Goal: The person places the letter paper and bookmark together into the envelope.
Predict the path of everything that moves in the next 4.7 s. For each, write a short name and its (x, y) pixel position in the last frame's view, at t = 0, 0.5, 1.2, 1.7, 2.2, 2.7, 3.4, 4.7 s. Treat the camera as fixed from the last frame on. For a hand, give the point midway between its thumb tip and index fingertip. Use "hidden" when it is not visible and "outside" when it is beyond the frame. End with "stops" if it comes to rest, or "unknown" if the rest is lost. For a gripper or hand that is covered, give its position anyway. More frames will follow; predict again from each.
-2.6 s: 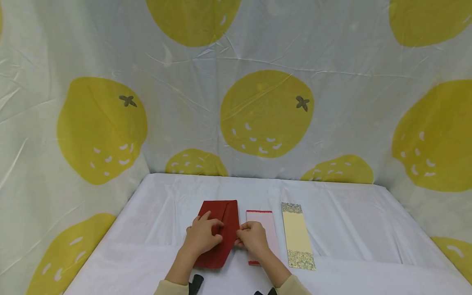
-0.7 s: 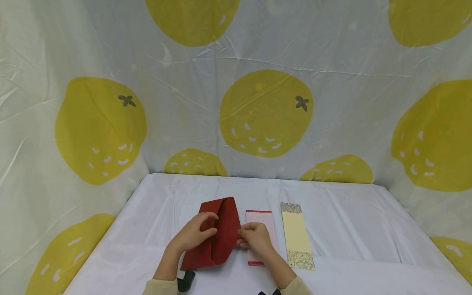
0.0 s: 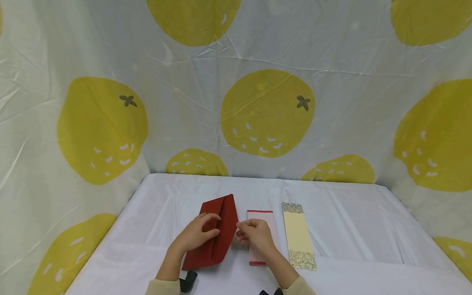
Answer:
right hand: (242, 226) (262, 224) (284, 228) (283, 236) (281, 241) (281, 243) (279, 239) (284, 231)

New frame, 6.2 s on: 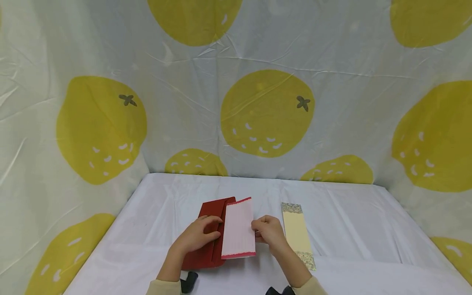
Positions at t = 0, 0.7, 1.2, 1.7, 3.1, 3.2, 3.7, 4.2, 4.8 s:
pink letter paper with red edges: (238, 229) (233, 230) (228, 230) (226, 232) (220, 234) stops
right hand: (258, 227) (250, 225) (243, 226) (239, 229) (226, 234) (224, 234) (223, 234) (224, 234) (239, 232)

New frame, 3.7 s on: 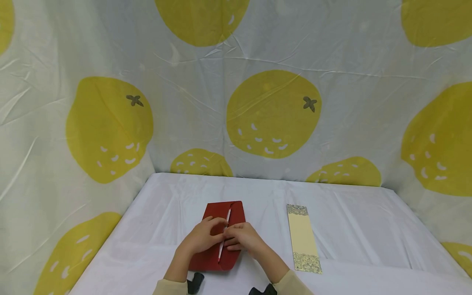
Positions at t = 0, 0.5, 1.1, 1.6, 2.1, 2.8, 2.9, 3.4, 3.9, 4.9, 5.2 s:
right hand: (228, 235) (229, 235) (244, 233) (264, 236) (290, 238) (315, 235) (317, 235) (323, 234) (319, 236) stops

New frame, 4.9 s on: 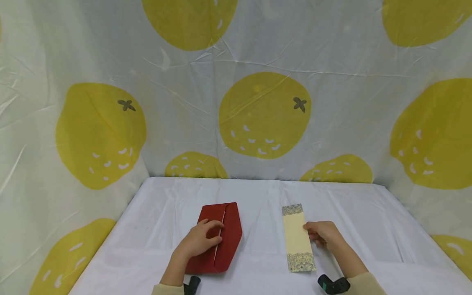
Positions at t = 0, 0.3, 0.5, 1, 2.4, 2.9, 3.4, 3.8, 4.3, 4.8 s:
cream bookmark with patterned ends: (297, 237) (297, 238) (296, 238) (289, 241) (256, 241) (242, 236) (235, 234) (234, 233) (231, 234) (230, 235)
right hand: (311, 231) (311, 232) (310, 232) (302, 234) (269, 231) (256, 226) (250, 226) (250, 226) (247, 227) (243, 230)

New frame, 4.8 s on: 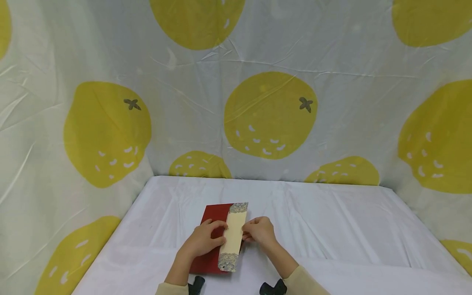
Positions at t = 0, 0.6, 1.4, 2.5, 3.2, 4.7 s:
cream bookmark with patterned ends: (234, 235) (232, 236) (232, 237) (232, 237) (232, 235) (224, 237)
right hand: (248, 230) (244, 233) (244, 235) (244, 235) (246, 231) (232, 232)

